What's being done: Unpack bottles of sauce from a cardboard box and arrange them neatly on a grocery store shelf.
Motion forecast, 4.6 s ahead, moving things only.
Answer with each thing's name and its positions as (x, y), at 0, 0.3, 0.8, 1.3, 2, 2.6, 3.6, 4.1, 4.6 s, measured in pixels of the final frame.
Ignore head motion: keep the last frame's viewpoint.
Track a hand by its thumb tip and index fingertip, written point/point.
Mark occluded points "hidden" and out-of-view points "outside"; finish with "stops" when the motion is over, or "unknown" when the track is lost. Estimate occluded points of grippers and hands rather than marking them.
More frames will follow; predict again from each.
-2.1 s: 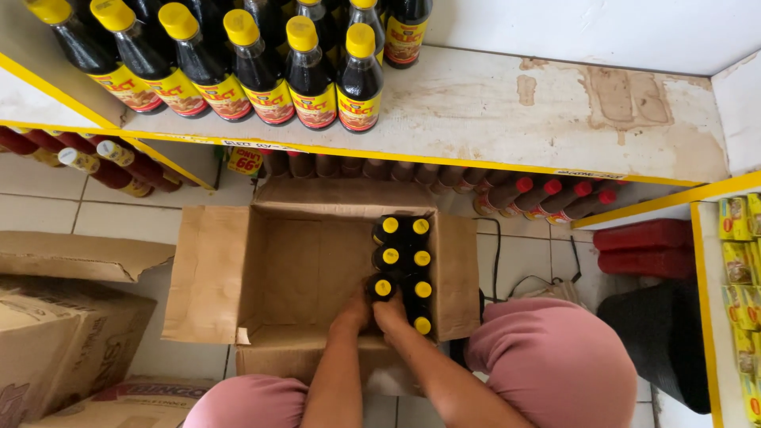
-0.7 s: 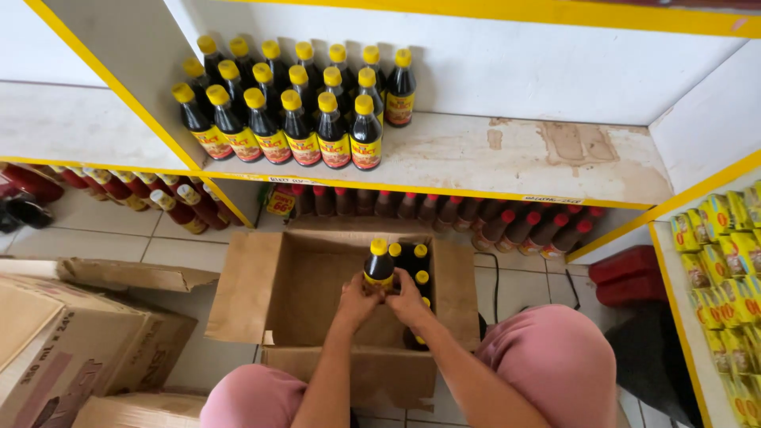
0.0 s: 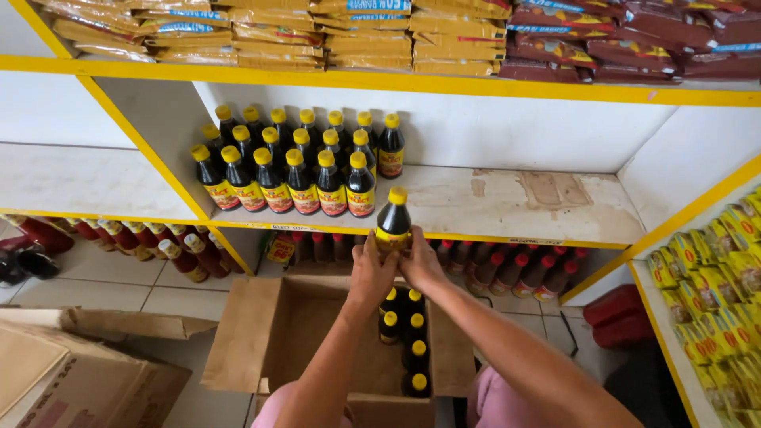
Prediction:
dark sauce bottle with yellow cap: (394, 226) (403, 185) (402, 171) (396, 171) (393, 169) (393, 167) stops
left hand: (395, 256)/(369, 231) (402, 216)/(382, 201) (397, 213)/(386, 187) (392, 214)/(385, 188) (390, 212)/(384, 188) (391, 213)/(386, 189) (391, 213)/(387, 189) (389, 268)/(391, 252) (387, 344)/(387, 336)
right hand: (395, 252)/(404, 229) (397, 212)/(412, 191) (393, 193)/(413, 174) (390, 189)/(407, 170) (388, 189)/(405, 170) (393, 191)/(406, 180) (397, 190)/(407, 181) (389, 246)/(393, 238) (381, 317)/(380, 317)

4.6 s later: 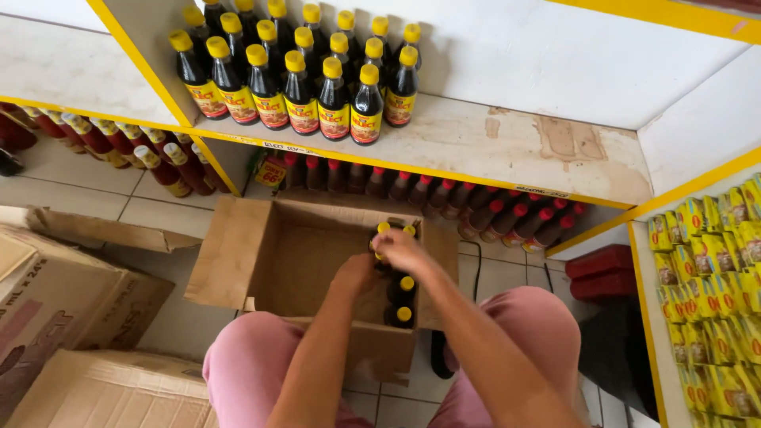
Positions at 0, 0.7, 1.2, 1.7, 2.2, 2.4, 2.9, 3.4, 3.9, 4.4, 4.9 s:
dark sauce bottle with yellow cap: (380, 255) (380, 255) (380, 255) (371, 256) (363, 254) (362, 254) (378, 200) (398, 109) (405, 87) (401, 92) (399, 93)
left hand: (378, 272)/(378, 265) (356, 290)/(357, 288) (362, 282)/(355, 262) (363, 265)/(361, 250) (358, 269)/(354, 259) (356, 269)/(350, 258) (368, 223)/(361, 197) (396, 147)/(373, 122) (402, 144)/(382, 110) (403, 148)/(380, 116) (400, 153)/(380, 116)
right hand: (375, 245)/(374, 245) (367, 280)/(373, 276) (363, 277)/(363, 280) (365, 279)/(361, 281) (359, 274)/(373, 260) (358, 270)/(374, 252) (369, 221)/(382, 202) (389, 134)/(405, 123) (393, 115)/(410, 112) (388, 118)/(409, 114) (396, 126)/(407, 113)

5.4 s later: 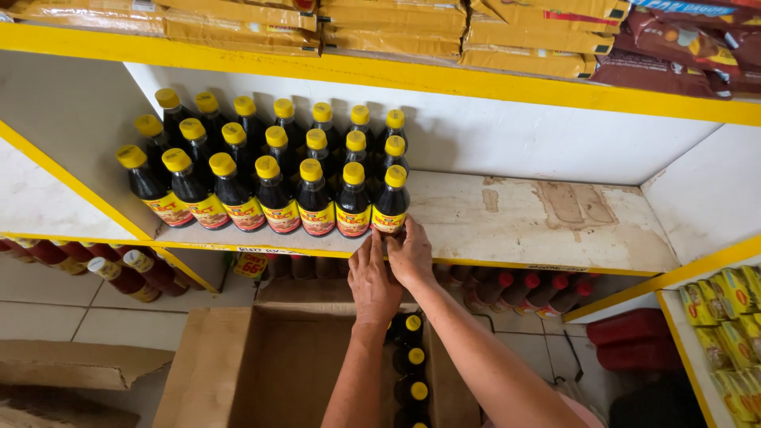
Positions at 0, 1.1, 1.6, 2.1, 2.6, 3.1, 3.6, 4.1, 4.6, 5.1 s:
dark sauce bottle with yellow cap: (378, 333) (378, 333) (378, 333) (378, 333) (376, 335) (371, 341) (363, 350) (357, 358) (370, 354) (436, 326)
left hand: (398, 265)/(373, 228) (391, 353)/(383, 339) (365, 385)/(365, 374) (365, 375)/(348, 355) (371, 364)/(356, 341) (375, 361)/(365, 340) (368, 367)/(352, 346) (352, 371)/(341, 354) (357, 372)/(343, 352) (403, 359)/(391, 326)
right hand: (389, 236)/(402, 213) (380, 333)/(384, 321) (366, 385)/(370, 377) (371, 360)/(384, 351) (371, 358)/(367, 359) (368, 363)/(388, 348) (364, 366)/(380, 347) (353, 374)/(364, 355) (360, 365)/(369, 337) (402, 340)/(414, 305)

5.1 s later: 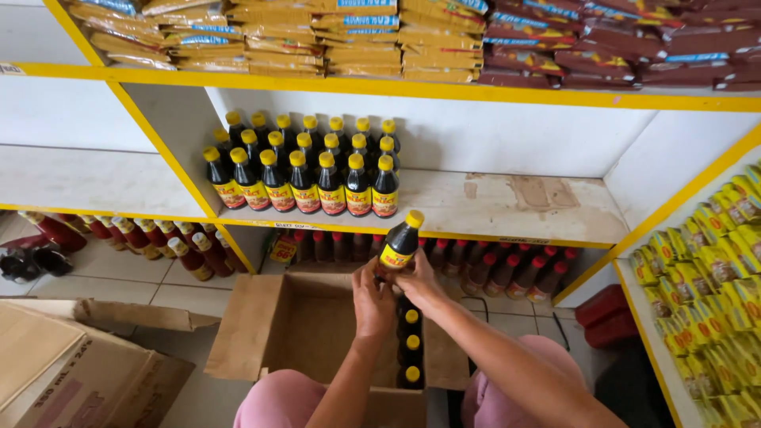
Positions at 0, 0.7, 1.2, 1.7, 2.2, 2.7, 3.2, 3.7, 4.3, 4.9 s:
dark sauce bottle with yellow cap: (400, 245) (442, 186) (433, 169) (423, 161) (421, 159) (418, 157) stops
left hand: (384, 283)/(374, 257) (434, 236)/(421, 201) (434, 210)/(418, 184) (431, 200)/(417, 178) (438, 195)/(417, 171) (436, 193)/(411, 169) (431, 197)/(411, 168) (435, 193)/(411, 166) (428, 213)/(419, 181) (395, 338)/(393, 322)
right hand: (386, 274)/(397, 252) (427, 208)/(448, 195) (424, 189)/(442, 177) (420, 182)/(435, 165) (422, 182)/(436, 168) (428, 178)/(431, 170) (429, 176)/(428, 167) (430, 182)/(424, 166) (427, 179)/(427, 171) (406, 276)/(407, 278)

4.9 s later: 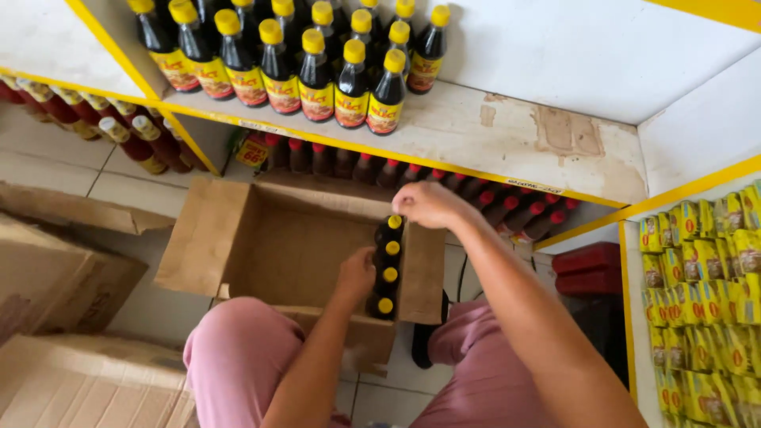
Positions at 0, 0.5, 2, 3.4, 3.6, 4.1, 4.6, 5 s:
dark sauce bottle with yellow cap: (382, 307) hidden (352, 272) (354, 220) (362, 203) (430, 122) (450, 73) (444, 55)
left hand: (372, 266)/(372, 248) (356, 288)/(357, 285) (357, 293)/(350, 275) (354, 242)/(337, 208) (366, 228)/(345, 199) (426, 171)/(406, 132) (438, 135)/(427, 92) (431, 122)/(426, 75)
right hand: (398, 206)/(397, 208) (374, 293)/(378, 293) (353, 290)/(364, 250) (352, 251)/(370, 201) (362, 238)/(372, 198) (420, 157)/(444, 126) (437, 100)/(460, 73) (428, 76)/(452, 59)

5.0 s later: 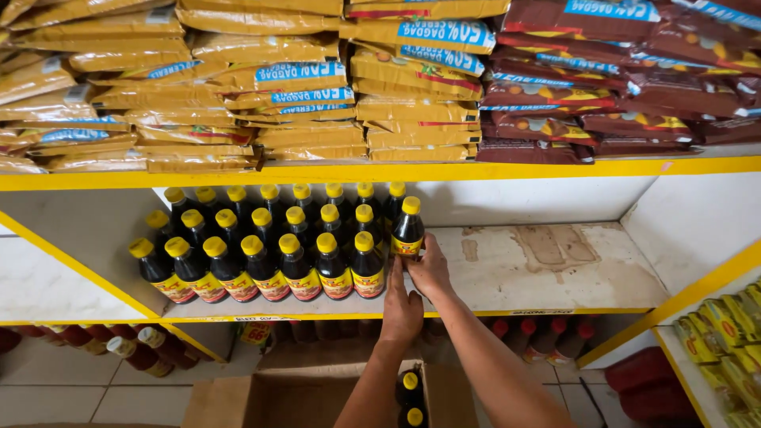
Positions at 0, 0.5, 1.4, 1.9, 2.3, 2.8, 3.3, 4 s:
dark sauce bottle with yellow cap: (408, 232) (405, 234) (400, 235) (395, 245) stops
left hand: (411, 296)/(395, 257) (413, 292)/(394, 255) (422, 288)/(392, 257) (425, 308)/(394, 273) (426, 337)/(401, 300) (410, 424)/(395, 392) outside outside
right hand: (398, 257)/(415, 236) (396, 254)/(415, 234) (399, 259)/(412, 232) (406, 269)/(428, 237) (411, 296)/(424, 257) (397, 394)/(390, 360) outside outside

